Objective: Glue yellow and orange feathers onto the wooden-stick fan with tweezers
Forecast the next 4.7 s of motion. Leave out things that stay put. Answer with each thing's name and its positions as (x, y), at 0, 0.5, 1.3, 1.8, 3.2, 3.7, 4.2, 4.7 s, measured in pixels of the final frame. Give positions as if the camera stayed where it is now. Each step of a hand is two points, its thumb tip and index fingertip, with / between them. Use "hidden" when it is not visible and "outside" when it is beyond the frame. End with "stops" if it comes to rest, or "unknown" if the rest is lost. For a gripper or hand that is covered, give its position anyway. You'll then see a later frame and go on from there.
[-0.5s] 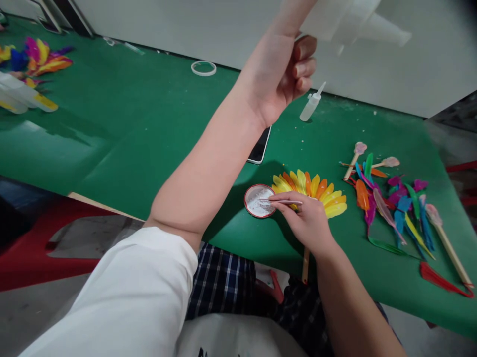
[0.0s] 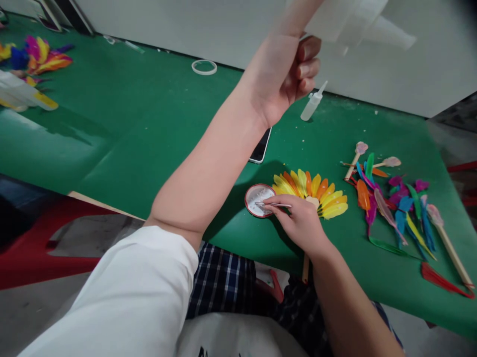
pink tweezers: (276, 205) (278, 203) (289, 199) (295, 211) (284, 205) (299, 214) (298, 218) (295, 219)
left hand: outside/(297, 39) outside/(298, 40) outside/(299, 41) (296, 109)/(299, 41) (304, 56)/(308, 44) (285, 78)/(300, 42) (324, 117)/(299, 51) (322, 137)/(288, 115)
right hand: (267, 207)/(261, 205) (270, 204)/(265, 202) (274, 198)/(274, 200) (270, 205)/(265, 204) (267, 204)/(264, 204) (270, 203)/(264, 199) (271, 202)/(260, 195) (269, 201)/(260, 194)

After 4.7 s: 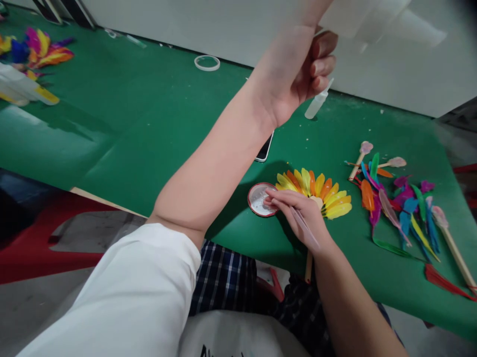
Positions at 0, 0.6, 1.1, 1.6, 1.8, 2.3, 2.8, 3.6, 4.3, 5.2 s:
pink tweezers: (300, 219) (319, 211) (332, 206) (303, 206) (304, 206) (303, 204) (296, 199) (289, 204) (286, 204) (278, 205)
left hand: (330, 136)/(295, 112) (366, 89)/(309, 136) (329, 119)/(286, 131) (344, 101)/(297, 138) (357, 103)/(303, 139) (289, 126)/(284, 75) (359, 45)/(337, 118) (353, 77)/(315, 130) (321, 50)/(308, 100) (314, 42)/(323, 41)
right hand: (273, 200)/(263, 193) (287, 191)/(270, 189) (312, 182)/(280, 203) (273, 202)/(275, 196) (273, 204)/(278, 196) (279, 202)/(277, 195) (274, 201)/(278, 197) (270, 204)/(268, 201) (273, 204)/(267, 199) (269, 206)/(262, 204)

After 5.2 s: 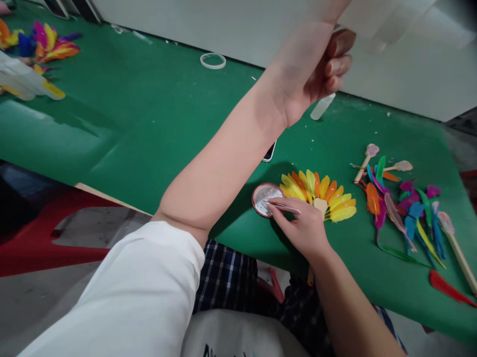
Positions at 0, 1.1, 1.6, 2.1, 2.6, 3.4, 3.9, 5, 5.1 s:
glue bottle with yellow label: (388, 14) (387, 13) (396, 10) (392, 13) (392, 14) (392, 14) (390, 13) (401, 109) (405, 107)
pink tweezers: (283, 206) (284, 208) (308, 198) (297, 205) (295, 205) (293, 206) (295, 205) (468, 198) (473, 199)
left hand: (330, 41)/(341, 39) (344, 32)/(336, 37) (391, 21)/(366, 97) (346, 33)/(342, 37) outside/(342, 30) outside/(351, 36) outside/(338, 30) (469, 52)/(401, 116) (469, 43)/(402, 113)
right hand: (274, 207)/(267, 205) (273, 207)/(266, 205) (292, 198)/(287, 195) (286, 206)/(280, 204) (284, 207)/(278, 204) (283, 207)/(277, 205) (285, 205)/(279, 205) (465, 191)/(449, 186) (463, 191)/(447, 186)

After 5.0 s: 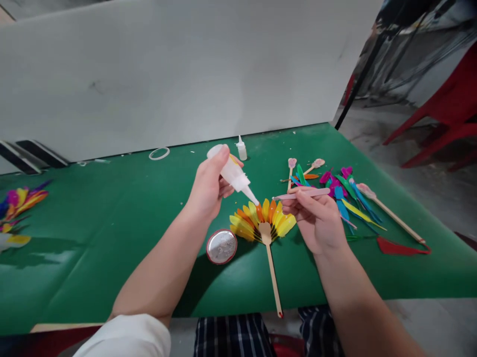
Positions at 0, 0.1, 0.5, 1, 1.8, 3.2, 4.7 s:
glue bottle with yellow label: (230, 170) (231, 168) (225, 171) (225, 172) (226, 173) (222, 148) (242, 178)
pink tweezers: (303, 194) (305, 194) (302, 199) (302, 201) (301, 201) (322, 188) (284, 202)
left hand: (227, 145)/(240, 168) (223, 143)/(238, 167) (214, 141)/(233, 167) (212, 141)/(232, 168) (213, 142)/(235, 168) (214, 145)/(224, 144) (248, 187)/(242, 174)
right hand: (297, 192)/(293, 191) (296, 193)/(292, 192) (295, 198)/(289, 195) (293, 200)/(289, 198) (292, 200)/(286, 198) (307, 186)/(303, 186) (276, 206)/(271, 203)

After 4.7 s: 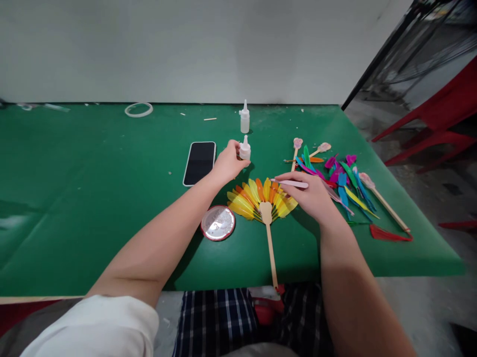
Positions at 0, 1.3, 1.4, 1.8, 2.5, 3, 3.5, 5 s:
pink tweezers: (291, 182) (284, 191) (283, 190) (284, 191) (280, 190) (281, 190) (281, 189) (292, 175)
left hand: (249, 163)/(243, 148) (250, 184)/(259, 188) (251, 185)/(260, 189) (253, 186)/(261, 190) (257, 187)/(263, 189) (259, 189)/(266, 191) (259, 189)/(265, 191) (261, 180)/(267, 179)
right hand: (282, 185)/(275, 182) (287, 189)/(275, 190) (287, 190)/(276, 190) (287, 190)/(276, 189) (285, 190)/(275, 188) (284, 190)/(275, 188) (286, 190)/(276, 189) (297, 177)/(286, 171)

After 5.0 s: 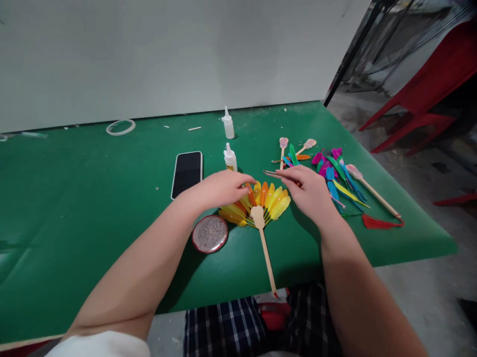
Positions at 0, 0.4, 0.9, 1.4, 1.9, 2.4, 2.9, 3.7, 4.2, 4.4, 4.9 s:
glue bottle with yellow label: (230, 160) (230, 160) (231, 160) (204, 132) (167, 113) (141, 99) (137, 101) (147, 104) (150, 108) (152, 109) (155, 111)
pink tweezers: (279, 176) (280, 169) (278, 171) (270, 171) (243, 208) (234, 217) (229, 221) stops
left hand: (249, 185)/(256, 182) (230, 157)/(216, 118) (238, 170)/(233, 154) (219, 134)/(210, 119) (177, 98)/(176, 111) (144, 84)/(152, 97) (141, 82)/(138, 108) (147, 80)/(152, 107) (153, 78)/(157, 110) (155, 79)/(160, 109) (160, 81)/(165, 112)
right hand: (284, 177)/(273, 173) (286, 173)/(277, 164) (284, 174)/(275, 166) (279, 177)/(274, 172) (236, 210)/(233, 208) (226, 220)/(220, 216) (224, 225)/(216, 226) stops

